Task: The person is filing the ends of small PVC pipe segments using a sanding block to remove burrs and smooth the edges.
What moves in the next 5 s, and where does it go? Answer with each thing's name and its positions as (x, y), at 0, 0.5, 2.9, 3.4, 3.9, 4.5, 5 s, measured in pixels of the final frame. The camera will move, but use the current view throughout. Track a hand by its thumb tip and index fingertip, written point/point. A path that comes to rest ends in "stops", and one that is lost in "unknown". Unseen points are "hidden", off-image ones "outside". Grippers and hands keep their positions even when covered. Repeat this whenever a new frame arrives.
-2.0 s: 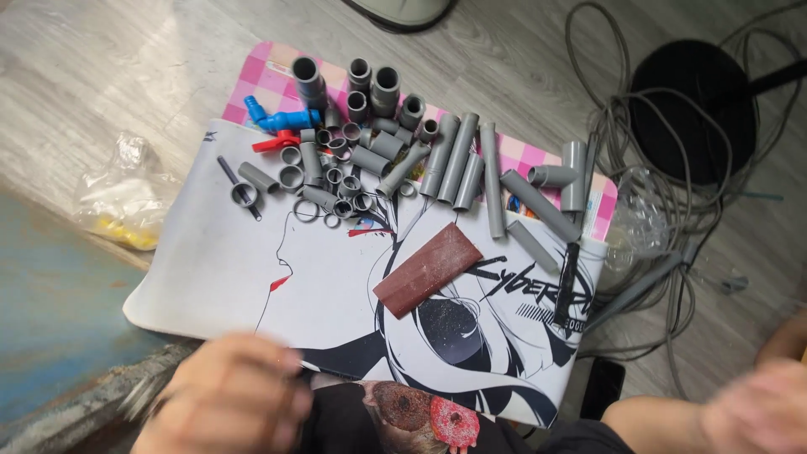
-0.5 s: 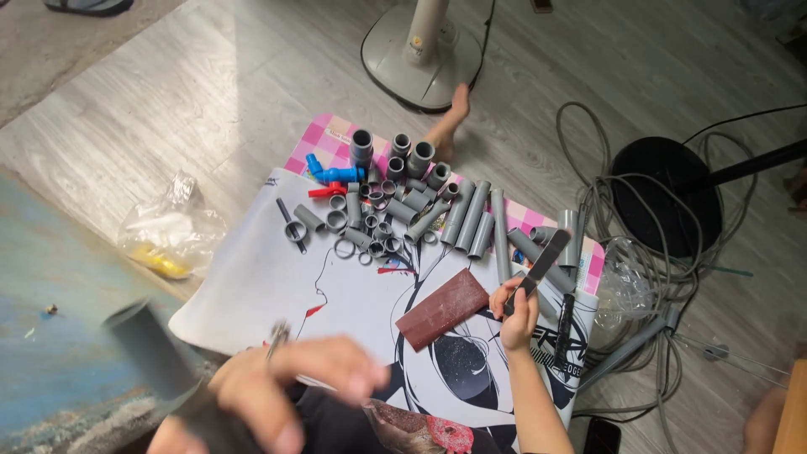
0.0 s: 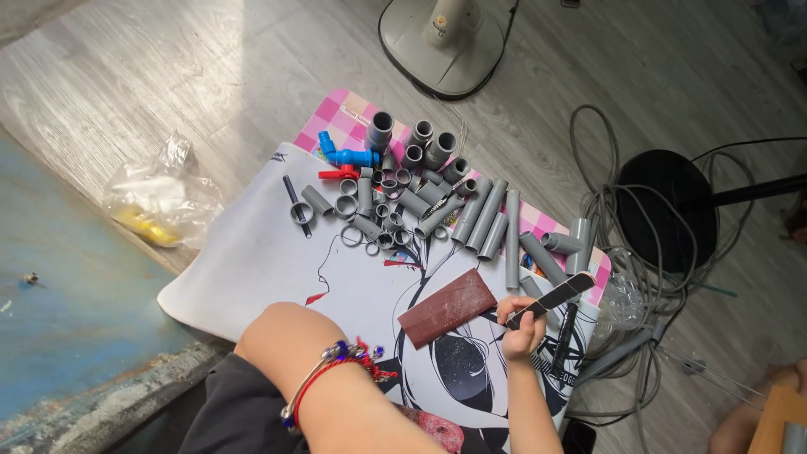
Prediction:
grey PVC pipe segment with joint: hidden hidden (427, 367) (427, 367) (427, 367) (411, 371) (394, 220)
long black sanding file: (550, 300) (487, 285) (442, 281) (442, 281) (442, 281) (434, 272) (449, 258)
right hand: (536, 312)/(514, 302) (484, 302)/(477, 285) unknown

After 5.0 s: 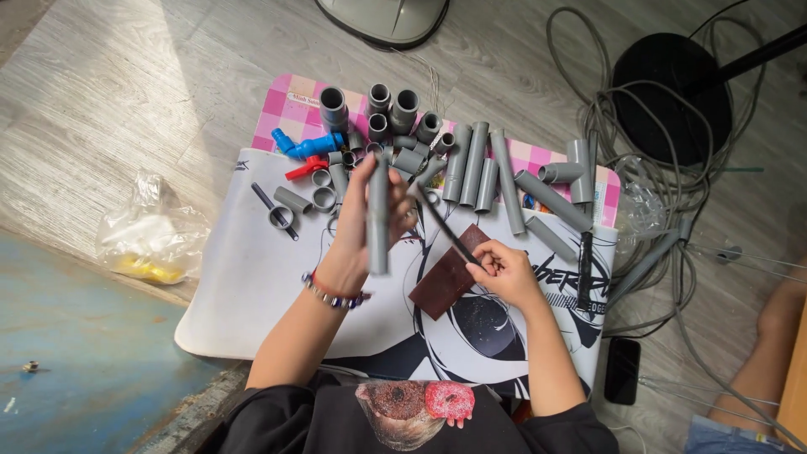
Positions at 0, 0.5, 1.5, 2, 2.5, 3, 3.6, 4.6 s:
grey PVC pipe segment with joint: (378, 212) (386, 212) (438, 227) (453, 231) (504, 225) (513, 224) (457, 238) (457, 238)
long black sanding file: (446, 230) (479, 221) (538, 192) (565, 235) (571, 226) (585, 239) (464, 267) (464, 267)
left hand: (372, 158)/(397, 185) (383, 151)/(403, 182) (454, 215)/(450, 167) (459, 210)/(455, 179) (393, 178)/(453, 161) (366, 188)/(413, 143) (393, 149)/(402, 104) (539, 14)/(566, 43)
right hand: (470, 270)/(477, 260) (489, 255)/(488, 254) (515, 240)/(534, 217) (520, 251)/(518, 254) (515, 251)/(521, 231) (520, 251)/(530, 232) (488, 237)/(488, 204) (562, 85)/(606, 68)

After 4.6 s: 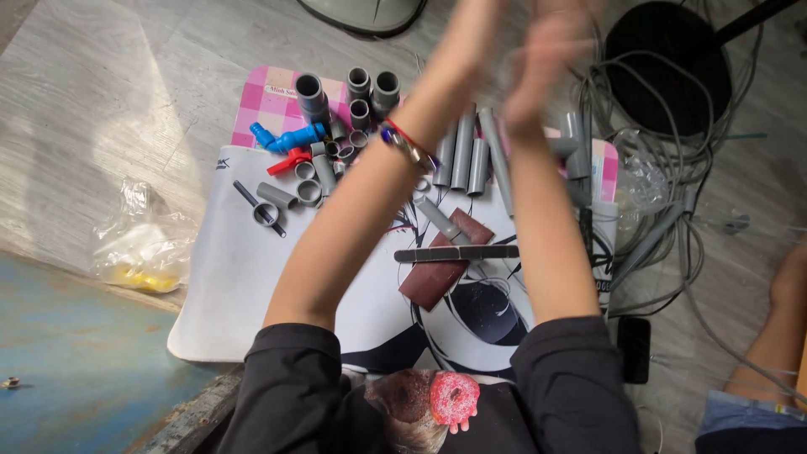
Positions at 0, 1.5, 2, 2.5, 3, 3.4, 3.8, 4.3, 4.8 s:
grey PVC pipe segment with joint: (443, 222) (443, 222) (443, 222) (444, 228) (456, 213) (417, 176) (420, 183) (435, 198) (438, 200)
long black sanding file: (456, 253) (456, 253) (456, 253) (465, 254) (463, 259) (460, 242) (477, 249) (472, 250) (473, 243)

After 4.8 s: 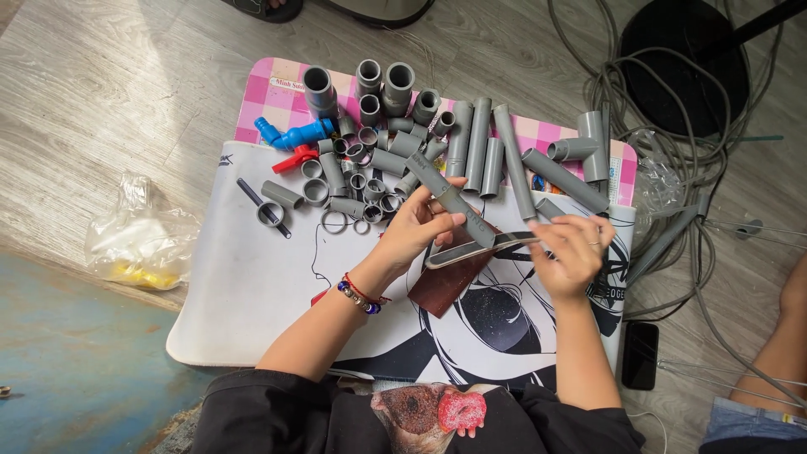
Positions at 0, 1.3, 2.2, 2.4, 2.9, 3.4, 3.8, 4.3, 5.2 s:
long black sanding file: (485, 246) (486, 251) (464, 262) (491, 247) (468, 259) (461, 258) (463, 258) (485, 250) (464, 263)
right hand: (523, 237)/(528, 226) (521, 239)/(529, 226) (501, 247)/(508, 231) (529, 236)/(538, 219) (509, 245)/(512, 227) (507, 241)/(511, 229) (509, 239)/(512, 228) (524, 236)/(530, 221) (503, 250)/(507, 234)

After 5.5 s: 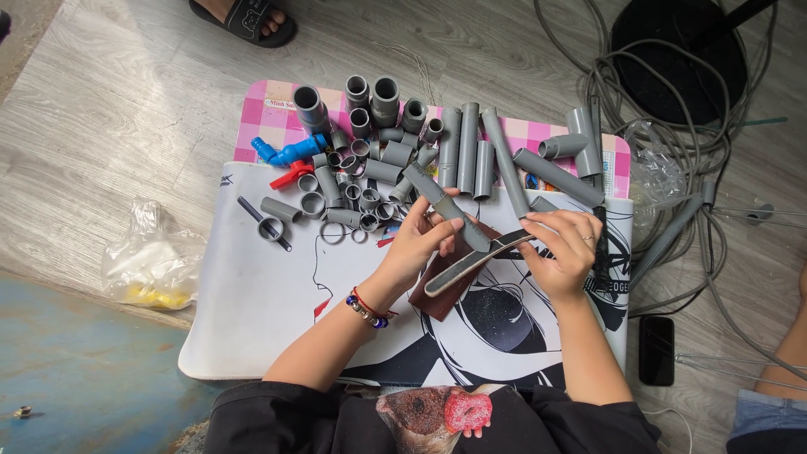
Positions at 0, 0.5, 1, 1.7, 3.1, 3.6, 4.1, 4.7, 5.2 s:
long black sanding file: (478, 259) (461, 272) (468, 264) (487, 251) (479, 261) (476, 266) (464, 270) (472, 262) (457, 269)
left hand: (460, 222)/(457, 187) (471, 232)/(467, 195) (466, 227)/(463, 191) (452, 222)/(448, 171) (466, 228)/(462, 186) stops
right hand: (510, 240)/(518, 222) (490, 246)/(499, 238) (501, 239)/(514, 231) (526, 240)/(534, 224) (522, 247)/(535, 227) (513, 248)/(527, 231) (501, 253)/(514, 237) (507, 245)/(521, 231) (491, 257)/(503, 243)

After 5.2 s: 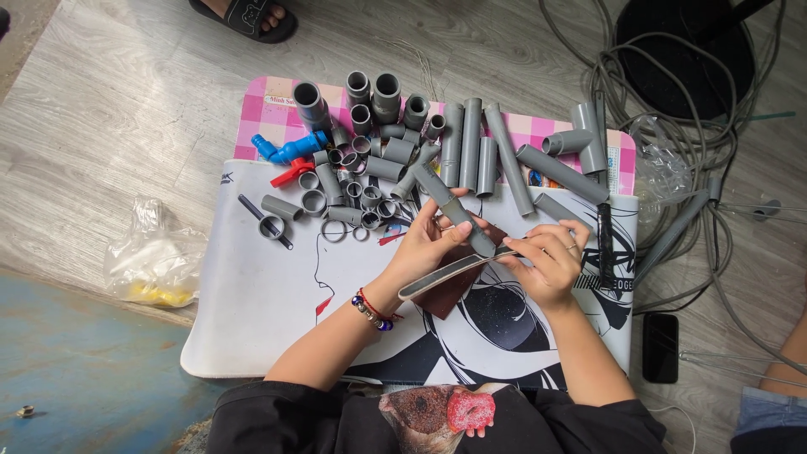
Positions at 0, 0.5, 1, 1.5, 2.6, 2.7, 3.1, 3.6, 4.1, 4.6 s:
grey PVC pipe segment with joint: (454, 211) (437, 200) (438, 198) (435, 195) (447, 205) (451, 207) (451, 210) (443, 204) stops
long black sanding file: (458, 267) (490, 247) (469, 255) (448, 250) (476, 254) (469, 261) (461, 265) (476, 255) (466, 262) (467, 259)
left hand: (470, 224)/(465, 184) (447, 211)/(444, 176) (450, 213)/(445, 171) (445, 207)/(444, 172) (457, 213)/(456, 183) (460, 215)/(459, 184) (461, 219)/(458, 187) (454, 213)/(450, 185) (460, 217)/(457, 186) (459, 218)/(453, 185)
right hand: (492, 256)/(505, 242) (525, 241)/(537, 228) (508, 247)/(513, 236) (484, 232)/(478, 222) (512, 228)/(512, 235) (503, 231)/(503, 239) (494, 236)/(495, 245) (506, 226)/(505, 228) (497, 234)/(495, 234) (500, 232)/(500, 234)

